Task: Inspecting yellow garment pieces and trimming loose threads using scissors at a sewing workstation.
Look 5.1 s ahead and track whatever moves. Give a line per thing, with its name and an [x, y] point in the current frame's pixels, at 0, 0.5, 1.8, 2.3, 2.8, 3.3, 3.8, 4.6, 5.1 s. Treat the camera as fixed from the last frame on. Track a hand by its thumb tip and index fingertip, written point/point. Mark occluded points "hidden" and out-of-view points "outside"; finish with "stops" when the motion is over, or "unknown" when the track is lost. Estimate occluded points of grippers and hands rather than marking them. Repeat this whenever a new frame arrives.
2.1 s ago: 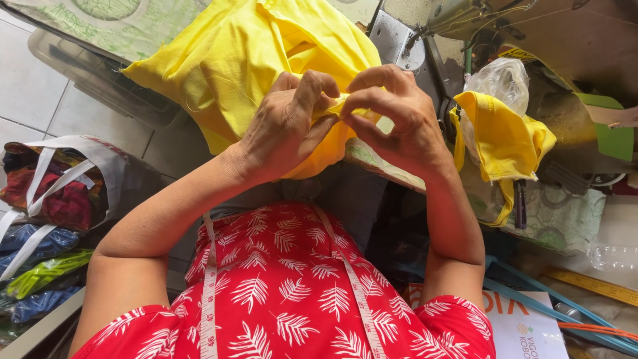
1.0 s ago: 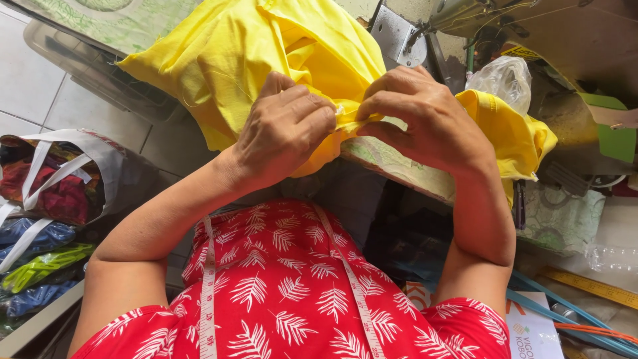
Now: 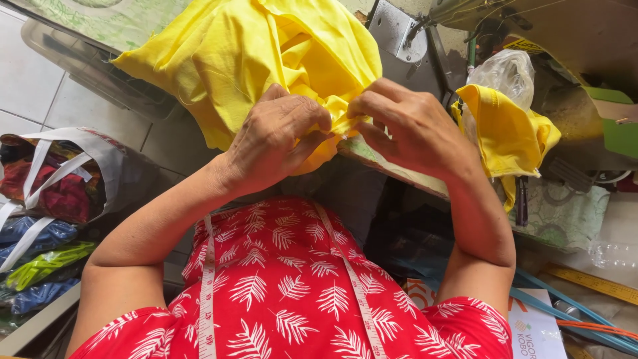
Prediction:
large yellow shirt: [257, 60] [256, 61] [256, 63] [253, 62] [256, 64] [254, 59] [248, 58] [246, 61] [244, 62]
left hand: [332, 125]/[323, 128] [314, 129]/[305, 131] [317, 139]/[302, 137] [313, 125]/[297, 133] [317, 134]/[303, 140] [316, 121]/[304, 118] [318, 117]/[301, 105] [324, 118]/[317, 110] [334, 125]/[325, 112]
right hand: [357, 120]/[355, 112] [358, 110]/[354, 107] [347, 127]/[345, 122] [350, 121]/[347, 121] [350, 128]/[333, 112] [359, 105]/[363, 104] [342, 111]/[360, 101] [356, 115]/[372, 107] [359, 116]/[376, 109]

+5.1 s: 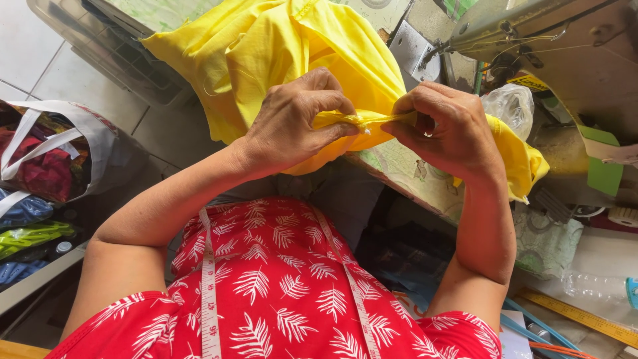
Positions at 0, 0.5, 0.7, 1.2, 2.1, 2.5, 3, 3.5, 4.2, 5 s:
large yellow shirt: [282, 58] [283, 59] [284, 58] [284, 55] [280, 52] [284, 47] outside outside outside [344, 12]
left hand: [359, 129]/[352, 116] [357, 124]/[349, 117] [355, 122]/[358, 115] [354, 122]/[356, 118] [349, 113]/[341, 119] [346, 107]/[344, 108] unknown
right hand: [383, 124]/[400, 119] [384, 127]/[399, 126] [391, 114]/[395, 120] [384, 114]/[388, 116] [378, 108]/[384, 109] [374, 105]/[380, 103] unknown

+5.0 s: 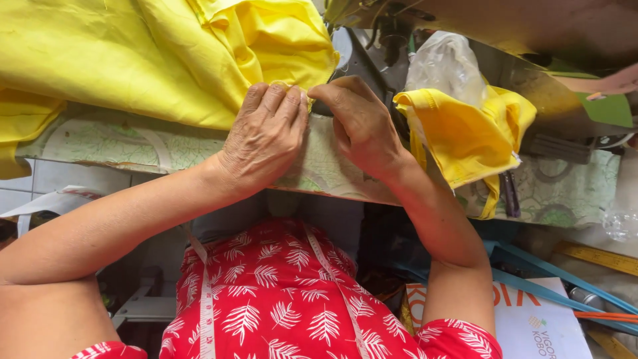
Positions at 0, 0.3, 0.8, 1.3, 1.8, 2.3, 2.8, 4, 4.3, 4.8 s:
large yellow shirt: [164, 58] [167, 60] [170, 62] [175, 62] [182, 59] [188, 57] [190, 54] [146, 17] [136, 23] [140, 23]
left hand: [303, 113]/[305, 98] [301, 119]/[299, 100] [297, 117]/[291, 110] [292, 120]/[293, 115] [302, 125]/[292, 107] [300, 113]/[290, 113] [306, 124]/[304, 99] [295, 148]/[305, 108] stops
right hand: [337, 103]/[305, 93] [330, 98]/[304, 106] [322, 100]/[307, 108] [347, 100]/[322, 83] [351, 100]/[322, 83] [352, 104]/[323, 85] [354, 103]/[323, 85] [330, 99]/[311, 88] [341, 58]/[345, 33] [347, 63]/[341, 61]

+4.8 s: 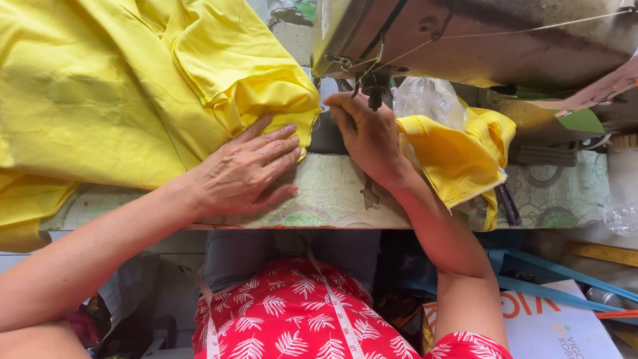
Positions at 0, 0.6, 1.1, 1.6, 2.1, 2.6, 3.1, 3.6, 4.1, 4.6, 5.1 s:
large yellow shirt: [150, 102] [147, 104] [147, 103] [143, 102] [143, 103] [147, 102] [145, 102] [144, 103] [150, 94] [158, 91] [164, 92]
left hand: [294, 186]/[303, 152] [295, 182]/[303, 149] [293, 182]/[301, 149] [292, 181]/[301, 148] [293, 179]/[300, 149] [293, 179]/[302, 148] [295, 179]/[302, 150] [301, 170]/[304, 143] [322, 139]/[315, 115] [320, 126]/[315, 98] [323, 133]/[310, 103]
right hand: [335, 107]/[329, 106] [325, 115]/[317, 108] [333, 123]/[325, 112] [331, 121]/[319, 105] [336, 122]/[322, 106] [324, 106]/[325, 92] [327, 106]/[320, 104] [320, 126]/[304, 123] [341, 108]/[317, 94] [344, 112]/[324, 94] [342, 107]/[325, 91]

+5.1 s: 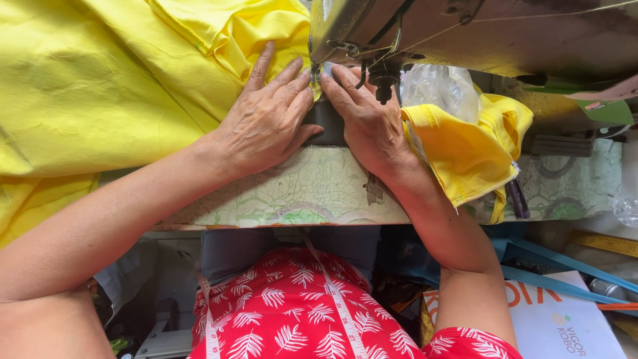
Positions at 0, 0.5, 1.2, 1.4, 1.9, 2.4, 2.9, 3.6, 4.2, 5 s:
large yellow shirt: [145, 80] [149, 82] [146, 83] [147, 83] [145, 82] [143, 82] [144, 83] [142, 82] [141, 83] [130, 82]
left hand: [324, 125]/[310, 91] [327, 122]/[310, 88] [325, 129]/[307, 91] [326, 130]/[307, 91] [324, 131]/[306, 92] [324, 130]/[307, 90] [324, 130]/[307, 91] [325, 128]/[307, 89] [324, 125]/[307, 87] [257, 135]/[243, 121]
right hand: [345, 94]/[326, 77] [346, 98]/[325, 75] [342, 98]/[324, 74] [342, 101]/[324, 73] [339, 99]/[324, 73] [340, 97]/[324, 73] [341, 97]/[326, 75] [341, 98]/[324, 73] [340, 99]/[325, 70] [312, 134]/[303, 117]

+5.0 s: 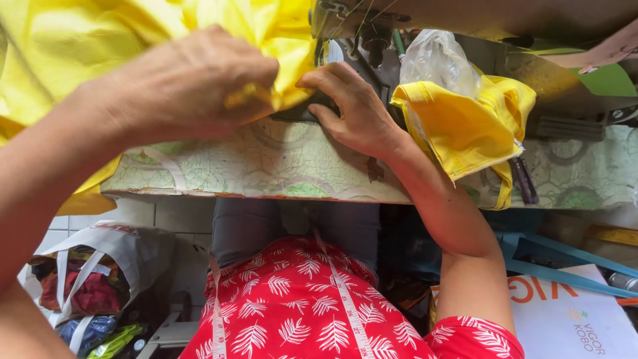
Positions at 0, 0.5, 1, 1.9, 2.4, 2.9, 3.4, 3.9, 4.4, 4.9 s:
large yellow shirt: [150, 45] [128, 43] [171, 82] [176, 112] [172, 92] [180, 90] [182, 89] [181, 90] [178, 92] [178, 94]
left hand: [259, 100]/[246, 84] [255, 105]/[247, 83] [184, 45]/[170, 45] [59, 89]/[95, 61] [270, 125]/[258, 138] [312, 120]/[289, 111] [314, 109]/[287, 82] [289, 63]/[295, 70] [296, 63]/[298, 63] [304, 67]/[298, 84]
right hand: [312, 106]/[303, 87] [307, 115]/[299, 109] [298, 126]/[286, 110] [305, 154]/[306, 152] [320, 159]/[304, 155] [339, 122]/[309, 118] [340, 119]/[316, 116] [336, 113]/[317, 109] [333, 95]/[313, 84] [338, 97]/[318, 86]

